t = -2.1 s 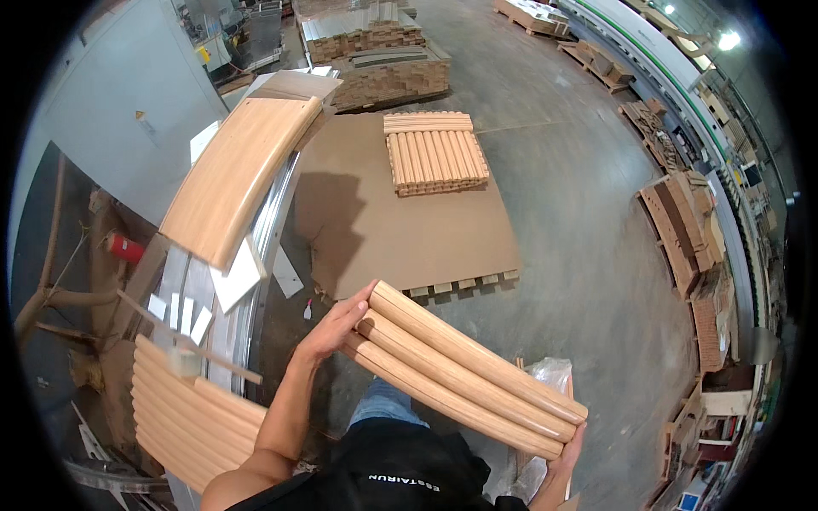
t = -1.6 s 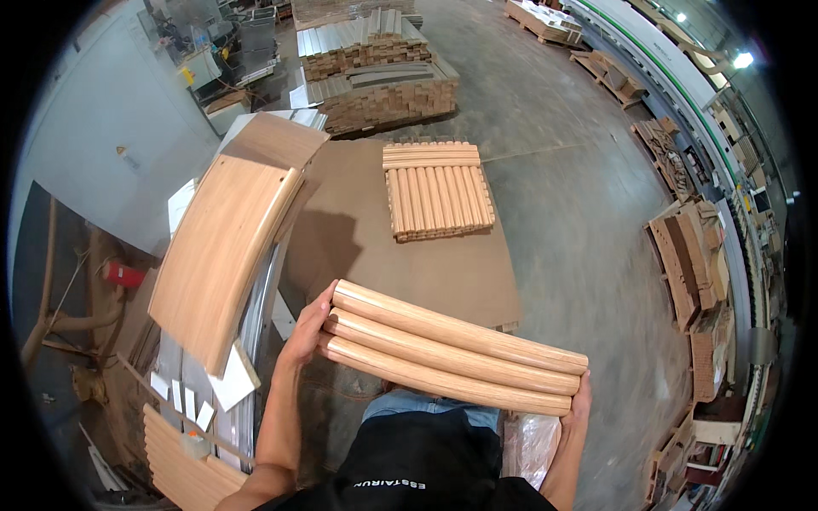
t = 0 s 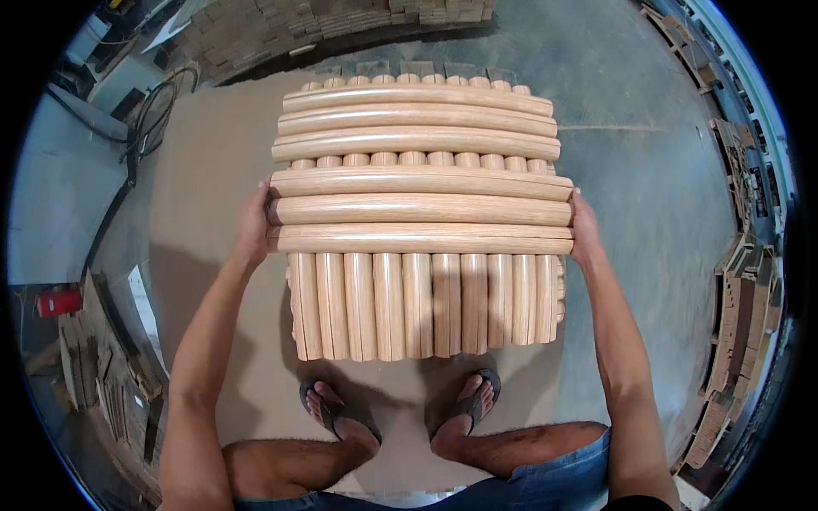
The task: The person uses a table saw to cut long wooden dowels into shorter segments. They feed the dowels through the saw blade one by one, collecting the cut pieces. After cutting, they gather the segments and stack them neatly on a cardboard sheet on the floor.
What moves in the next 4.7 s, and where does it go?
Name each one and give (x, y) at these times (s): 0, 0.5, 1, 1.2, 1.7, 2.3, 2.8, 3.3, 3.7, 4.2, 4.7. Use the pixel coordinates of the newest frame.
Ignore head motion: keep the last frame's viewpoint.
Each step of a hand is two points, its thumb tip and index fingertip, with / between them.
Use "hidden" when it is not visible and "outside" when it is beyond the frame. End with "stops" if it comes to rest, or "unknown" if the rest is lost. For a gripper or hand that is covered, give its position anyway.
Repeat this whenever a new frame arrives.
bundle of three wooden dowels: (421, 210) (420, 190) stops
left hand: (262, 182)/(283, 176) (258, 165)/(282, 157) (253, 162)/(276, 156) (255, 159)/(281, 153) (249, 173)/(277, 164) (237, 175)/(267, 164) (243, 373)/(264, 385) outside outside outside outside
right hand: (576, 189)/(556, 191) (586, 173)/(565, 166) (581, 162)/(559, 157) (581, 162)/(558, 156) (588, 171)/(562, 163) (593, 170)/(572, 161) (613, 410)/(597, 410) outside outside outside outside

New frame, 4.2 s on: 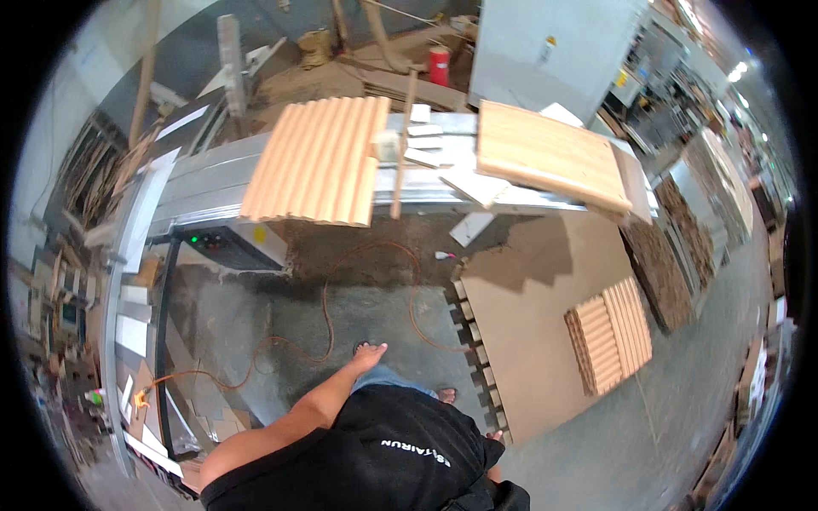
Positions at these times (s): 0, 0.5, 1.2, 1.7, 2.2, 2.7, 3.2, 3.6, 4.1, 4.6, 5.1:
bundle of three wooden dowels: (274, 162) (274, 162) (274, 162) (274, 162) (281, 161) (279, 161) (284, 172) (287, 166) (276, 169) (269, 179) (265, 207)
left hand: (382, 344)/(376, 344) (284, 288)/(289, 294) (274, 193)/(269, 184) (269, 213)/(275, 194) (269, 210)/(278, 192) (260, 225)/(274, 202) (297, 121)/(303, 115) (309, 107)/(321, 119) (291, 113)/(306, 125) (277, 112)/(295, 128) (251, 106)/(286, 122)
right hand: (500, 432)/(482, 436) (445, 335)/(443, 345) (373, 280)/(378, 293) (303, 248)/(312, 251) (306, 233)/(315, 235) (304, 242)/(310, 242) (298, 264)/(314, 268) (291, 257)/(310, 261) (287, 273)/(307, 277) (292, 282)/(310, 281) (309, 347)/(329, 340)

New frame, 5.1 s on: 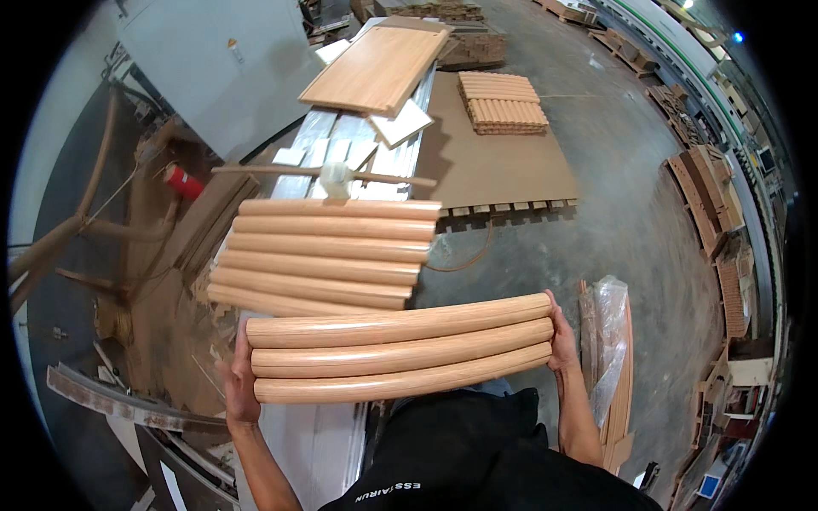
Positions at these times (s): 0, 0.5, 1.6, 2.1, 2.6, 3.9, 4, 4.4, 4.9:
bundle of three wooden dowels: (406, 353) (585, 224) (545, 80) (510, 104) (504, 107) stops
left hand: (214, 361)/(248, 320) (474, 160)/(465, 163) (482, 55)/(484, 69) (465, 89)/(467, 99) (461, 93)/(462, 100) (458, 106)/(453, 117) (463, 121)/(458, 135) (531, 191)/(530, 200) (486, 165)/(485, 174)
right hand: (559, 307)/(544, 293) (657, 254)/(646, 244) (607, 99)/(599, 102) (560, 107)/(555, 110) (550, 106)/(545, 110) (564, 114)/(563, 123) (568, 127)/(568, 137) (580, 196)/(579, 206) (594, 196)/(593, 205)

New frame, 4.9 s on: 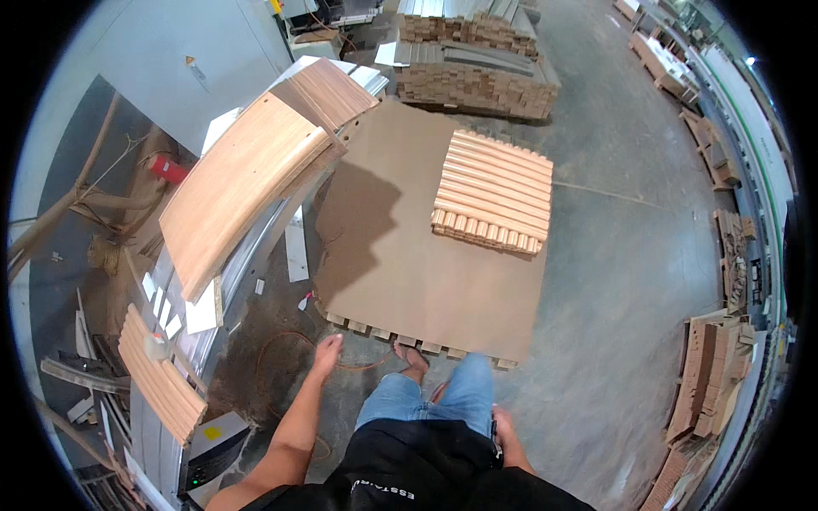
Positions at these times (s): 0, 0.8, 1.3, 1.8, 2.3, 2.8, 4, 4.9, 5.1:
bundle of three wooden dowels: (150, 383) (150, 383) (150, 383) (150, 383) (150, 383) (150, 383) (155, 388) (159, 394) (161, 401)
left hand: (342, 335)/(346, 338) (332, 473)/(336, 471) (301, 496)/(307, 490) outside (261, 499)/(268, 496) (171, 421)/(162, 411) (193, 417)/(181, 398) (198, 421)/(187, 402) (199, 429)/(188, 408)
right hand: (496, 403)/(490, 408) (452, 450)/(454, 444) (372, 458)/(379, 452) (357, 467)/(370, 457) (298, 434)/(316, 427) (236, 426)/(249, 419) (211, 428)/(222, 420) (224, 423)/(229, 414) (229, 431)/(232, 421)

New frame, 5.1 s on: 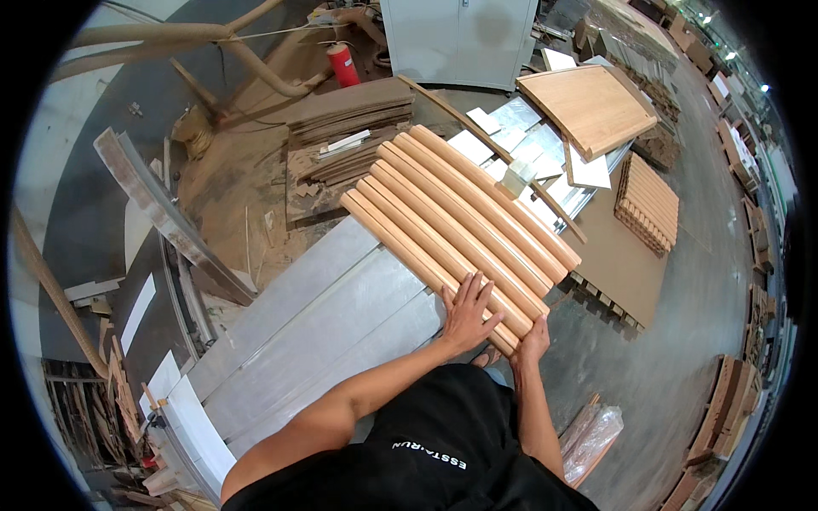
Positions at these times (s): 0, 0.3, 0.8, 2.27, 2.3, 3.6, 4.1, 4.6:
bundle of three wooden dowels: (445, 262) (454, 260) (453, 260) (471, 312) (478, 313) (703, 284) (713, 233) (716, 205)
left hand: (498, 313)/(488, 281) (366, 178)/(363, 169) (361, 162)/(383, 168) (329, 219)/(368, 225) (332, 222)/(372, 228) (680, 189)/(679, 210) (691, 154)/(688, 173) (697, 135)/(695, 152)
right hand: (545, 315)/(533, 308) (553, 324)/(546, 314) (550, 331)/(550, 318) (571, 339)/(567, 327) (575, 341)/(571, 329) (714, 370)/(708, 363) (729, 306)/(723, 302) (732, 275)/(726, 273)

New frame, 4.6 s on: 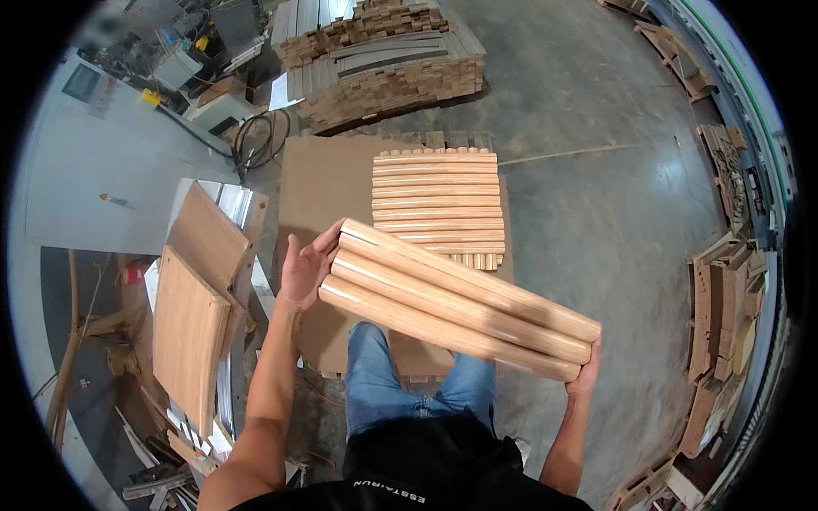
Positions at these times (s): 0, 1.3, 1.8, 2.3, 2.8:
bundle of three wooden dowels: (460, 303) (461, 207) (464, 209) (468, 201) (468, 201)
single wooden dowel: hidden hidden hidden (461, 223) (431, 264)
left hand: (291, 231)/(347, 223) (402, 156)/(419, 165) (405, 178)/(401, 179) (409, 193)/(407, 198) (359, 264)/(360, 261)
right hand: (599, 340)/(587, 327) (541, 236)/(534, 233) (545, 246)/(545, 247) (537, 249)/(535, 249) (506, 258)/(507, 253)

